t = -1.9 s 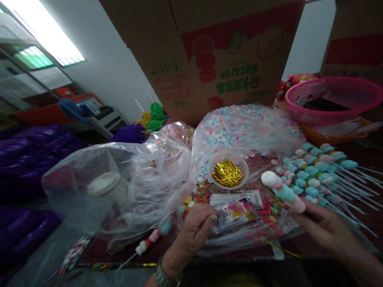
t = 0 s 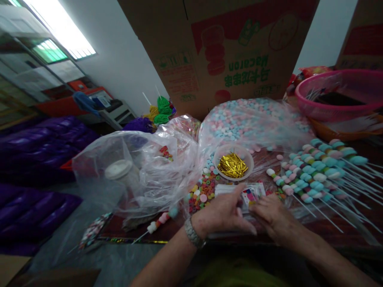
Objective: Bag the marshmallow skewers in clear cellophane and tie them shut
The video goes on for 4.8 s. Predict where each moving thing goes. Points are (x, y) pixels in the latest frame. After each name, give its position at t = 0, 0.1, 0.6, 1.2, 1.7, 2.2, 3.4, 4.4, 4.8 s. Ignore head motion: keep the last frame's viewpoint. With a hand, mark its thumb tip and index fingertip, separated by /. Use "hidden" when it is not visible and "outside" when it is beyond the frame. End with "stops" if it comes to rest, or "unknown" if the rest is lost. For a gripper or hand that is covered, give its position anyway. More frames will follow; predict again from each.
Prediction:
marshmallow skewer with white tip: (238, 204) (236, 204) (234, 218) (234, 211) (230, 219) (236, 210) (221, 229) (220, 205) (220, 208)
printed cellophane bag: (244, 205) (238, 203) (235, 218) (235, 210) (230, 219) (237, 209) (223, 226) (220, 205) (220, 208)
left hand: (255, 237)/(247, 189) (237, 232)/(233, 190) (236, 250)/(233, 229) (238, 222)/(233, 211) (226, 263)/(233, 235) (242, 238)/(247, 210) (234, 213)/(233, 221) (219, 178)/(220, 188) (219, 181)/(221, 190)
right hand: (250, 215)/(250, 220) (256, 208)/(257, 218) (262, 217)/(257, 219) (246, 211)/(250, 224) (255, 213)/(256, 219) (243, 213)/(245, 220) (232, 212)/(234, 219) (235, 212)/(236, 206) (226, 235)/(222, 231)

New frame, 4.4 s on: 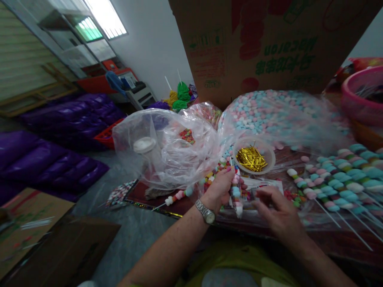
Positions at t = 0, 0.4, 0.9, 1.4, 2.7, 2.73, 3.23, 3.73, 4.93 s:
marshmallow skewer with white tip: (236, 192) (237, 195) (238, 198) (236, 196) (237, 210) (237, 211) (228, 204) (220, 198) (236, 199)
printed cellophane bag: (236, 192) (237, 195) (238, 198) (236, 196) (237, 210) (237, 211) (228, 204) (221, 197) (236, 197)
left hand: (239, 166)/(239, 176) (239, 169)/(240, 179) (241, 177)/(240, 187) (240, 175)/(239, 183) (253, 194)/(248, 205) (255, 198)/(249, 207) (250, 217)/(248, 217) (224, 178)/(225, 184) (239, 179)/(242, 182)
right hand: (254, 201)/(254, 196) (241, 220)/(236, 216) (244, 223)/(235, 218) (241, 227)/(238, 213) (265, 191)/(251, 181) (264, 195)/(248, 186) (257, 218)/(267, 235) unknown

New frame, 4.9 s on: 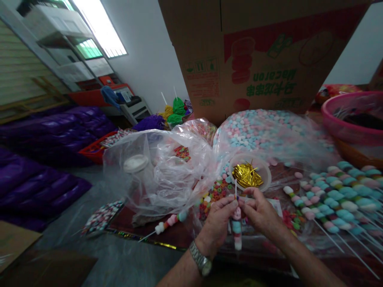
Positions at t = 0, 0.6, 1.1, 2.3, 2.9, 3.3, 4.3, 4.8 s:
marshmallow skewer with white tip: (237, 226) (235, 231) (236, 231) (237, 215) outside hidden hidden hidden
printed cellophane bag: (237, 225) (235, 231) (236, 231) (236, 216) outside hidden hidden hidden
gold twist tie: (239, 199) (239, 205) (245, 211) hidden hidden hidden hidden hidden
marshmallow skewer with white tip and green candy: (298, 202) (298, 202) (298, 202) (298, 202) (298, 202) (298, 202) (298, 202) (317, 198)
left hand: (239, 203)/(242, 206) (241, 212)/(239, 219) (245, 212)/(243, 225) (236, 221)/(242, 214) (265, 226)/(268, 217) (252, 208)/(250, 211) (262, 233)/(257, 238) (245, 216)/(248, 217)
right hand: (239, 204)/(241, 199) (240, 211)/(237, 189) (244, 213)/(241, 200) (236, 220)/(236, 234) (357, 279)/(352, 275) (359, 265)/(359, 258) (283, 219)/(287, 242) (339, 223)/(328, 213)

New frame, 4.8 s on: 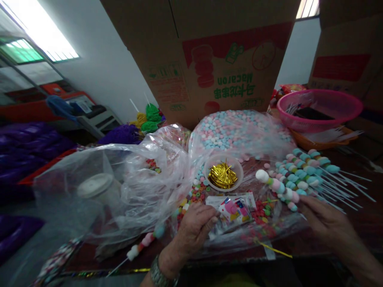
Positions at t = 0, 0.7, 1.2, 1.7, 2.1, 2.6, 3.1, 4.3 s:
marshmallow skewer with white tip and green candy: (278, 187) (243, 188) (269, 207) (254, 221) (242, 227) (239, 230) (243, 233) (217, 221)
printed cellophane bag: (230, 213) (235, 218) (229, 216) (238, 222) (235, 229) (230, 229) (235, 242) (207, 218)
left hand: (215, 220)/(220, 219) (231, 231)/(232, 230) (213, 222)/(220, 224) (229, 224)/(233, 220) (249, 248)/(239, 237) (240, 255)/(228, 232) outside/(253, 260) (198, 186)/(199, 188)
right hand: (293, 204)/(286, 198) (233, 213)/(234, 217) (294, 224)/(282, 215) (289, 214)/(270, 210) (264, 228)/(260, 229) (277, 233)/(283, 246) (279, 215)/(267, 211) (247, 245)/(244, 253)

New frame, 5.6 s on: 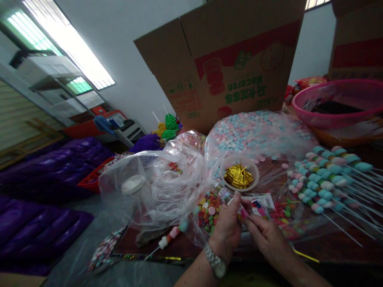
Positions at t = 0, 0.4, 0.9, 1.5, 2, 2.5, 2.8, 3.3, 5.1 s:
marshmallow skewer with white tip and green candy: (238, 207) (244, 211) (241, 223) (235, 227) (229, 231) (240, 245) (237, 246) (235, 248) hidden
printed cellophane bag: (235, 204) (243, 210) (242, 222) (254, 226) (231, 229) (240, 244) (237, 245) (235, 248) hidden
gold twist tie: (306, 256) (306, 256) hidden hidden hidden (247, 219) (239, 218) hidden hidden
left hand: (238, 192)/(243, 202) (246, 207)/(259, 218) (244, 229)/(243, 226) (255, 232)/(251, 234) (239, 212)/(239, 220) (250, 221)/(251, 226) (243, 225)/(246, 232) (243, 234)/(250, 225) (244, 204)/(247, 205)
right hand: (243, 221)/(244, 233) (245, 222)/(241, 229) (253, 220)/(258, 229) (254, 219)/(272, 210) (305, 247)/(305, 252) (254, 222)/(256, 231) (245, 222)/(248, 230) (243, 234)/(241, 241) unknown

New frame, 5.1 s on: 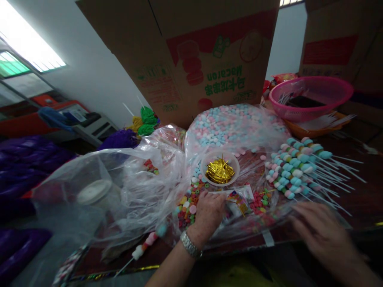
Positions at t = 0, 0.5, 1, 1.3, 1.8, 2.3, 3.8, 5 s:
printed cellophane bag: (236, 204) (225, 210) (231, 201) (230, 215) (232, 201) (225, 205) (225, 208) (225, 209)
marshmallow skewer with blue tip: hidden hidden hidden hidden hidden (263, 177) (264, 196) (267, 196)
left hand: (225, 201)/(228, 201) (220, 214)/(221, 218) (227, 215)/(229, 214) (230, 221)/(229, 227) (225, 208)/(229, 212) (213, 206)/(219, 207) (217, 204)/(222, 207) (216, 208)/(222, 223)

